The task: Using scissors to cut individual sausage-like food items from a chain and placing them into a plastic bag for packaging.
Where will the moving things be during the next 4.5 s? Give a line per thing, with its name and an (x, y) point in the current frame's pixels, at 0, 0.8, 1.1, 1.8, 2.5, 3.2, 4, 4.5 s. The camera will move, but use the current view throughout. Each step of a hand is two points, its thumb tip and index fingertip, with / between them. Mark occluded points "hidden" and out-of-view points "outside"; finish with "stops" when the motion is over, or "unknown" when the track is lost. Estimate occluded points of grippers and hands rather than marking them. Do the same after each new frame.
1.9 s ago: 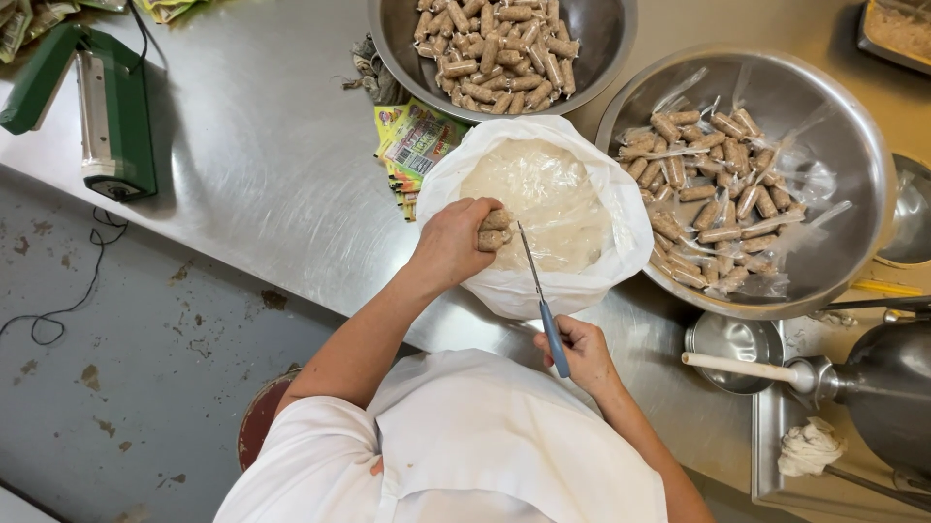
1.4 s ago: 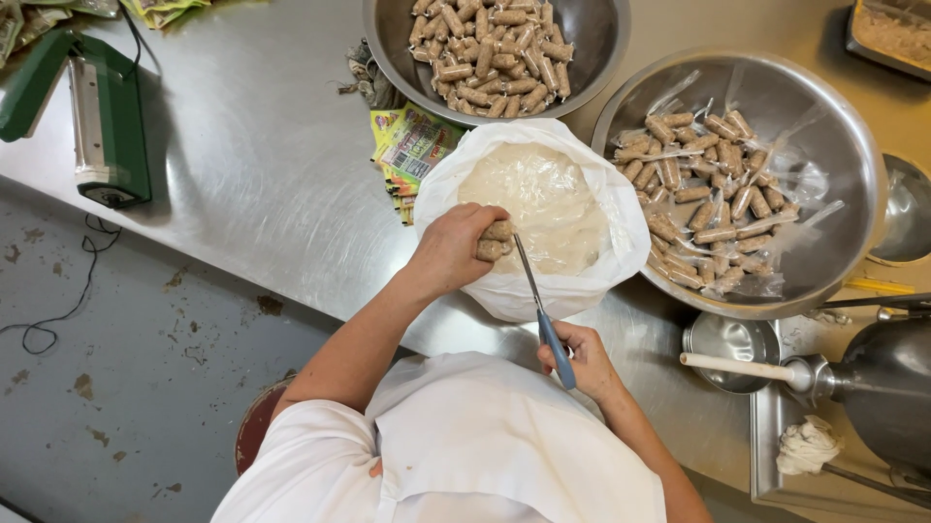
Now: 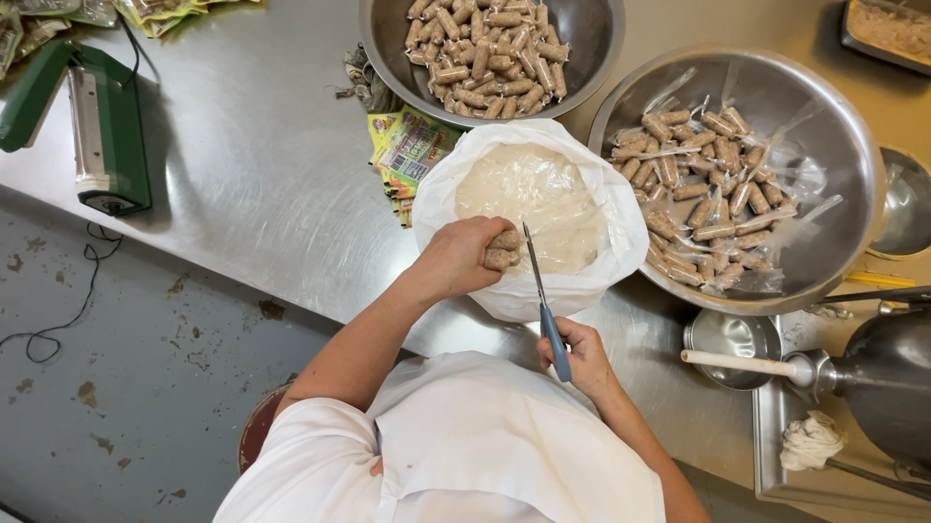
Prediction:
blue-handled scissors: (544, 304) (556, 306) (549, 303) (548, 302) (559, 311) (663, 254) (704, 130) (877, 318)
bunch of small wrapped sausages: (502, 248) (491, 242) (499, 245) (505, 244) (484, 138) hidden hidden hidden
left hand: (495, 274)/(513, 233) (492, 268)/(506, 224) (493, 272)/(509, 226) (501, 268)/(522, 224) (489, 176)/(491, 132) (530, 255)/(542, 235) (444, 174)/(465, 128) (693, 230)/(696, 230)
right hand: (530, 341)/(543, 353) (551, 345)/(584, 350) (538, 338)/(562, 350) (535, 334)/(550, 352) (546, 336)/(547, 363) (608, 274)/(643, 275) (650, 172)/(669, 171) (827, 353)/(797, 328)

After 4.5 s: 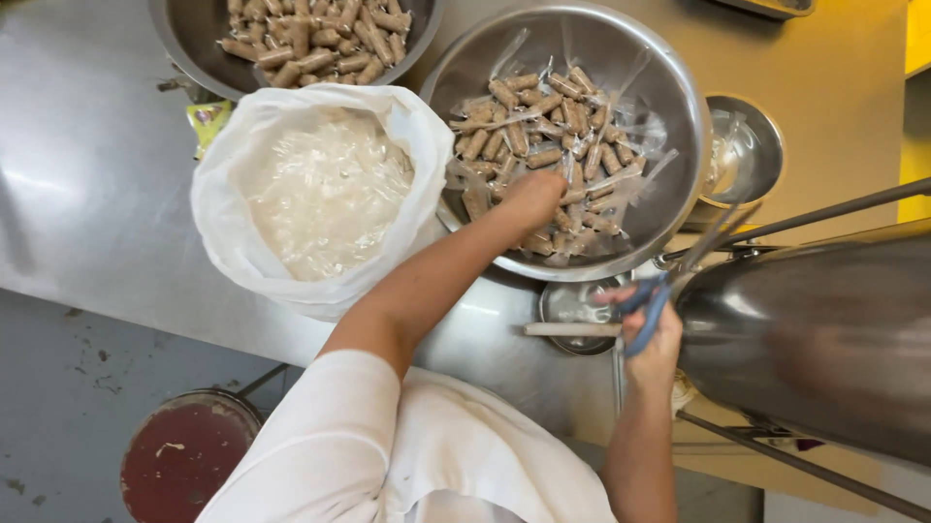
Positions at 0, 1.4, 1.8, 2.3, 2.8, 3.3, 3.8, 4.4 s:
blue-handled scissors: (671, 279) (637, 309) (637, 309) (612, 317) (440, 339) (353, 305) (345, 304) (351, 290)
bunch of small wrapped sausages: hidden hidden hidden (572, 122) (385, 157) (271, 191) (276, 192) (280, 204)
left hand: (555, 201)/(559, 200) (571, 199)/(557, 191) (548, 184)/(548, 176) (587, 149)/(584, 126) (391, 146)/(405, 113) (267, 178)/(259, 152) (250, 174)/(271, 156) (277, 189)/(278, 168)
right hand: (620, 320)/(613, 295) (611, 345)/(590, 345) (612, 341)/(589, 341) (584, 360)/(563, 349) (428, 394)/(431, 394) (346, 338)/(360, 365) (334, 339)/(351, 363) (344, 320)/(355, 348)

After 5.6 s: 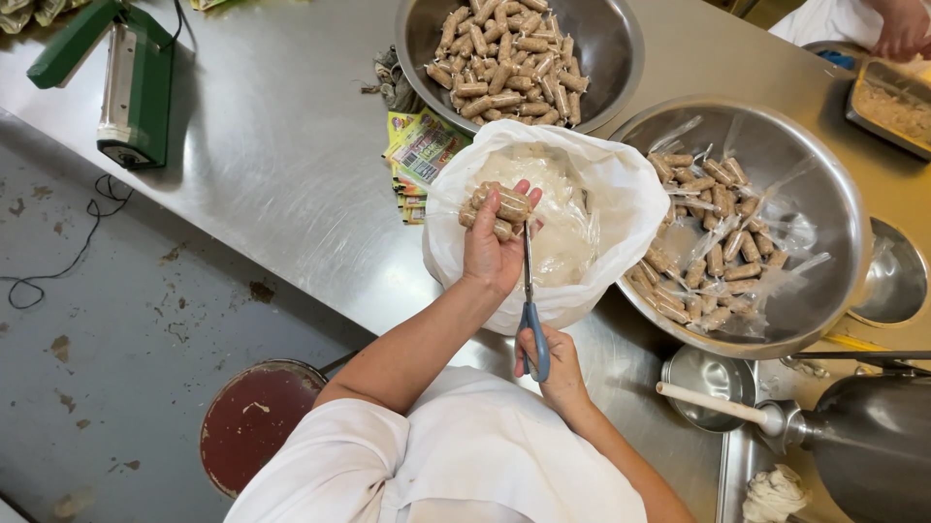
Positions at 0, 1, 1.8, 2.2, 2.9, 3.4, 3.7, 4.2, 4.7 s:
blue-handled scissors: (529, 301) (548, 304) (551, 307) (549, 308) (542, 314) (551, 326) (546, 328) (543, 325) (539, 324)
bunch of small wrapped sausages: (495, 209) (497, 200) (505, 232) (507, 234) (507, 247) (493, 241) stops
left hand: (496, 192)/(500, 183) (530, 225)/(514, 182) (489, 250)/(507, 212) (489, 251)/(507, 216) (487, 261)/(514, 224) (488, 264)/(510, 224) (494, 282)/(524, 241) (493, 281)/(518, 240) (489, 277)/(514, 242)
right hand: (520, 324)/(518, 356) (527, 337)/(533, 353) (537, 344)/(562, 357) (535, 344)/(559, 357) (526, 346)/(535, 363) (537, 365)/(558, 371) (535, 371)/(554, 375) (532, 365)/(549, 378) (529, 358)/(542, 378)

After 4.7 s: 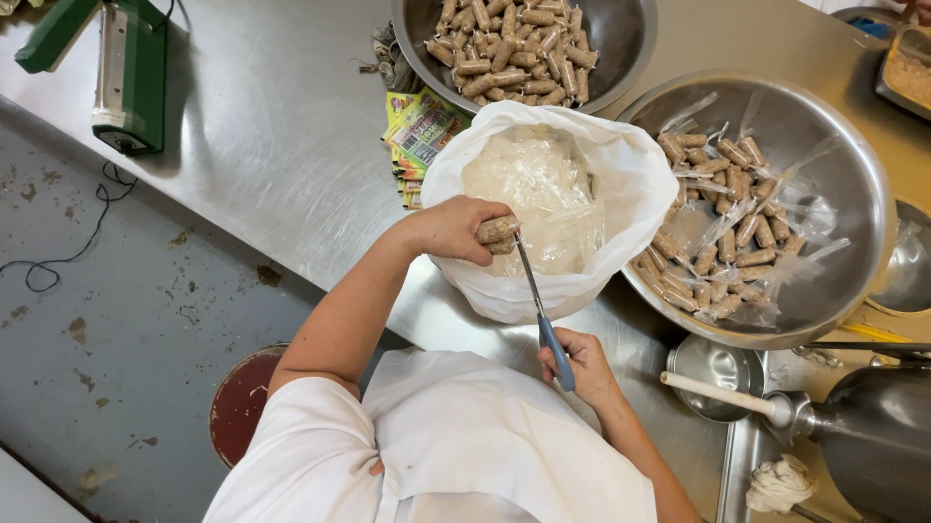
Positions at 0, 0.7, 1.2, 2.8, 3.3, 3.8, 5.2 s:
blue-handled scissors: (541, 312) (542, 304) (542, 307) (721, 380) (704, 361) (688, 342) (731, 416)
left hand: (490, 265)/(516, 229) (509, 265)/(520, 235) (505, 264)/(524, 234) (661, 249)/(666, 237) (752, 217)/(752, 190) (634, 221)/(629, 224) (677, 238)/(667, 235)
right hand: (531, 347)/(544, 367) (527, 341)/(539, 356) (536, 338)/(539, 363) (712, 406)/(686, 422) unknown

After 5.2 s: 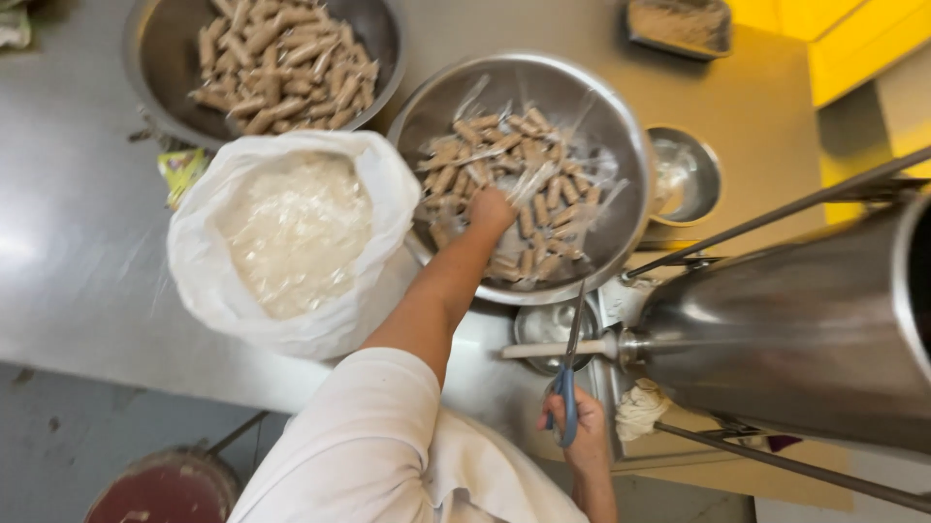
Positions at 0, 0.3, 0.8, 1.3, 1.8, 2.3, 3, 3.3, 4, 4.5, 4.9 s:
blue-handled scissors: (567, 365) (579, 370) (560, 353) (546, 355) (406, 197) (363, 315) (321, 333) (308, 340) (323, 325) (318, 331) (321, 322)
bunch of small wrapped sausages: hidden hidden (551, 188) (462, 171) (317, 225) (281, 186) (256, 212) (252, 213) (250, 230) (258, 223) (269, 232)
left hand: (508, 212)/(500, 211) (508, 234)/(506, 221) (550, 180)/(559, 169) (458, 159)/(488, 141) (322, 229)/(332, 186) (278, 174)/(292, 151) (232, 199)/(265, 174) (248, 204)/(253, 175) (281, 222)/(253, 201) (236, 211)/(264, 185) (246, 222)/(270, 193)
right hand: (553, 395)/(547, 412) (558, 397)/(551, 413) (546, 385)/(537, 400) (509, 389)/(498, 380) (387, 233)/(357, 242) (327, 363)/(343, 361) (315, 368)/(332, 393) (307, 386)/(314, 406) (323, 350)/(321, 387) (308, 364)/(320, 392) (310, 351)/(320, 382)

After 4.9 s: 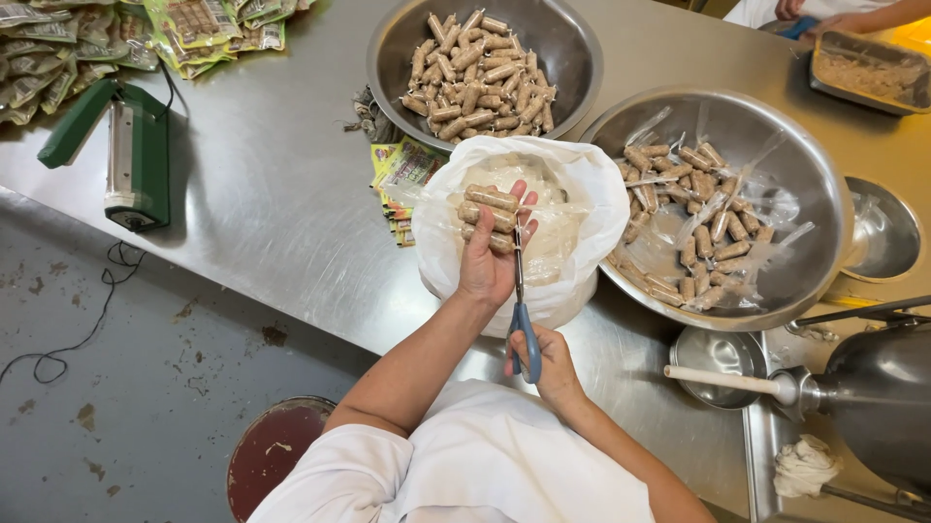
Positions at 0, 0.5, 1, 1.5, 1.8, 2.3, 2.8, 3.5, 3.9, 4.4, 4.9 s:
blue-handled scissors: (521, 302) (521, 298) (520, 293) (526, 293) (539, 302) (536, 300) (543, 302) (541, 310) (545, 314) (547, 315) (604, 270)
bunch of small wrapped sausages: (490, 216) (483, 218) (485, 229) (478, 219) (486, 212) (498, 233) (497, 246) (490, 242) (487, 242) (494, 256) (481, 80)
left hand: (482, 204)/(494, 184) (477, 205)/(486, 187) (495, 221)/(492, 201) (496, 215)/(482, 189) (501, 239)/(493, 197) (500, 258)/(501, 223) (487, 265)/(506, 228) (484, 266)/(495, 228) (485, 266)/(497, 228) (482, 274)/(508, 239) (497, 140)/(475, 43)
right hand: (509, 326)/(509, 356) (514, 321)/(511, 353) (511, 316)/(507, 348) (519, 317)/(516, 347) (525, 343)/(551, 344) (524, 338)/(547, 351) (529, 340)/(549, 353) (530, 349)/(553, 364) (536, 354)/(559, 365) (537, 351)/(558, 367) (587, 318)/(578, 321)

